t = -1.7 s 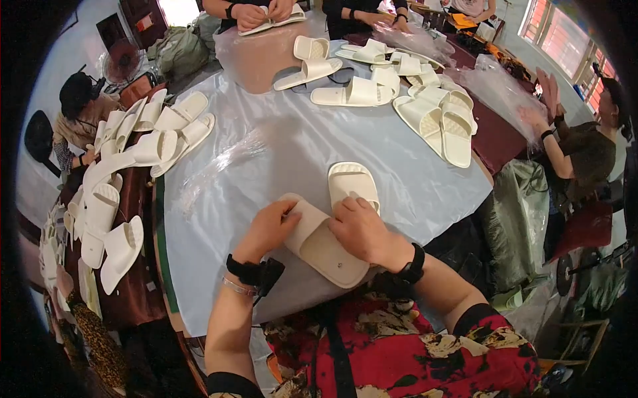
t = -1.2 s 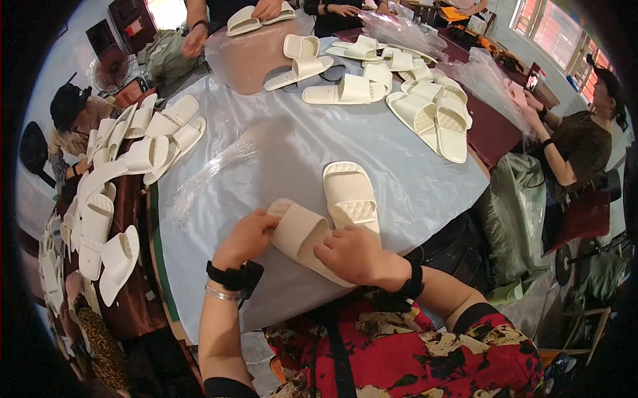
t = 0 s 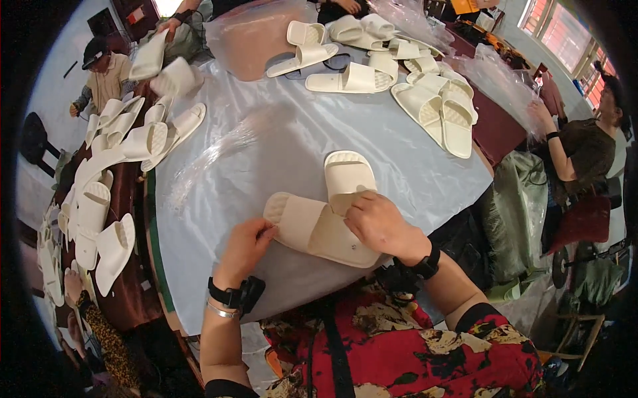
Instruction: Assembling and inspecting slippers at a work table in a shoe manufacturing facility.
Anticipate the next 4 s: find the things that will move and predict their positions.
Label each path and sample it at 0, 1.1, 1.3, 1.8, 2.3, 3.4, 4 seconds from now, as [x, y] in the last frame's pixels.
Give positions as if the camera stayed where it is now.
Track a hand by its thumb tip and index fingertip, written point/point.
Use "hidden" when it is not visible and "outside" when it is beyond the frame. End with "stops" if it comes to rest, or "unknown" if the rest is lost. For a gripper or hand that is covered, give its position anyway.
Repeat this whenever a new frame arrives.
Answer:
cream slide slipper: [319, 231] [317, 228] [318, 228] [326, 231] [326, 228] [330, 225] [332, 229]
left hand: [275, 231]/[273, 229] [323, 239]/[319, 237] [315, 234]/[313, 228] [300, 209]/[304, 211] [302, 210]/[308, 214] [303, 208]/[314, 208] [310, 213]/[320, 212]
right hand: [350, 222]/[354, 218] [341, 237]/[336, 229] [346, 235]/[343, 230] [337, 236]/[336, 234] [333, 233]/[334, 231] [359, 232]/[358, 229] [340, 231]/[342, 231]

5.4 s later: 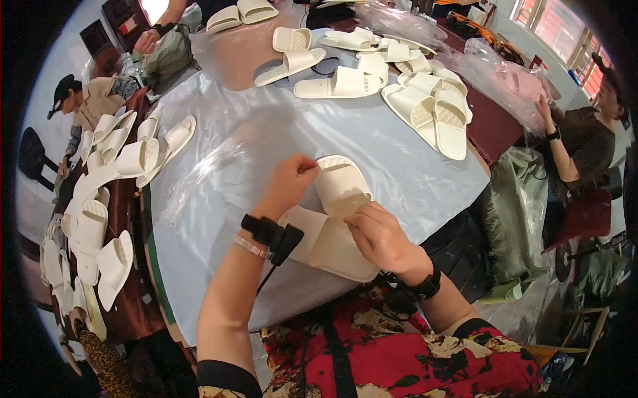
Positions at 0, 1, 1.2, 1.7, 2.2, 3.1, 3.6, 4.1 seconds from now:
cream slide slipper: [348, 197] [363, 206] [363, 207] [361, 204] [352, 204] [353, 206] [356, 209] [356, 210]
left hand: [315, 169]/[312, 167] [334, 189]/[340, 192] [334, 191]/[338, 191] [335, 195]/[336, 198] [323, 199]/[319, 199] [326, 201]/[324, 203] [329, 204]/[325, 206] [327, 208]/[327, 209]
right hand: [354, 225]/[351, 222] [355, 228]/[350, 220] [357, 235]/[349, 223] [360, 229]/[354, 220] [353, 233]/[347, 215] [339, 234]/[343, 225] [350, 227]/[350, 224] [353, 224]/[355, 220]

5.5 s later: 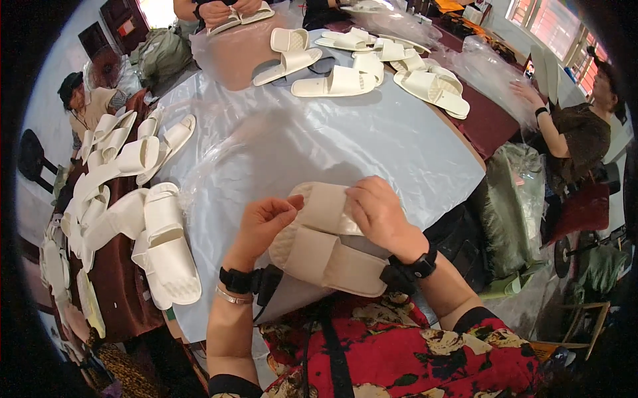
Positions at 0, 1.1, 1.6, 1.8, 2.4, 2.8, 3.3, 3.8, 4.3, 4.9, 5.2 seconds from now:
cream slide slipper: [329, 261] [329, 261] [329, 261] [329, 261] [329, 261] [329, 261] [329, 261] [333, 262] [349, 215] [405, 100] [405, 100]
cream slide slipper: [344, 210] [347, 209] [347, 209] [347, 209] [347, 209] [347, 209] [347, 209] [338, 210] [380, 171] [427, 89] [427, 89]
left hand: [294, 214]/[297, 212] [293, 209]/[295, 206] [302, 226]/[305, 220] [298, 222]/[301, 217] [303, 225]/[303, 225] [294, 214]/[296, 214] [296, 222]/[298, 224] [247, 203]/[250, 204] [271, 234]/[271, 234] [244, 236]/[241, 237] [145, 236]/[137, 234]
right hand: [353, 204]/[349, 192] [304, 221]/[308, 220] [304, 219]/[308, 217] [304, 219]/[308, 216] [309, 207]/[312, 204] [302, 214]/[293, 198] [311, 222]/[306, 214] [350, 247]/[339, 221] [370, 198]/[354, 176] [377, 187]/[375, 176] [368, 194]/[366, 184]

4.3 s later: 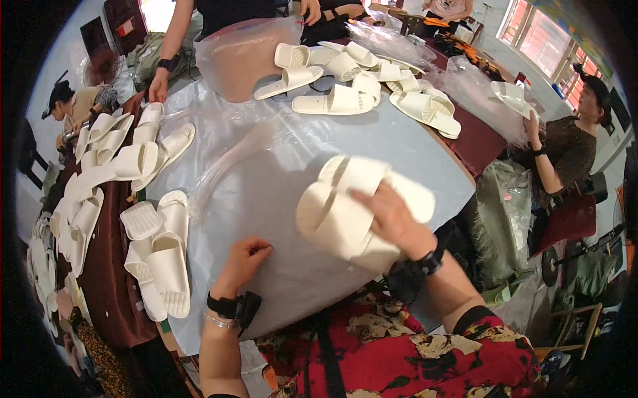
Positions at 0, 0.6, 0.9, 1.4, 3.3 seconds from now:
cream slide slipper: [349, 229] [402, 120] stops
cream slide slipper: [379, 187] [423, 110] stops
left hand: [269, 248]/[269, 248] [242, 250]/[239, 251] [138, 246]/[129, 244] [131, 235]/[131, 237] [190, 276]/[168, 266]
right hand: [368, 213]/[353, 192] [372, 202]/[370, 192] [363, 209]/[361, 200] stops

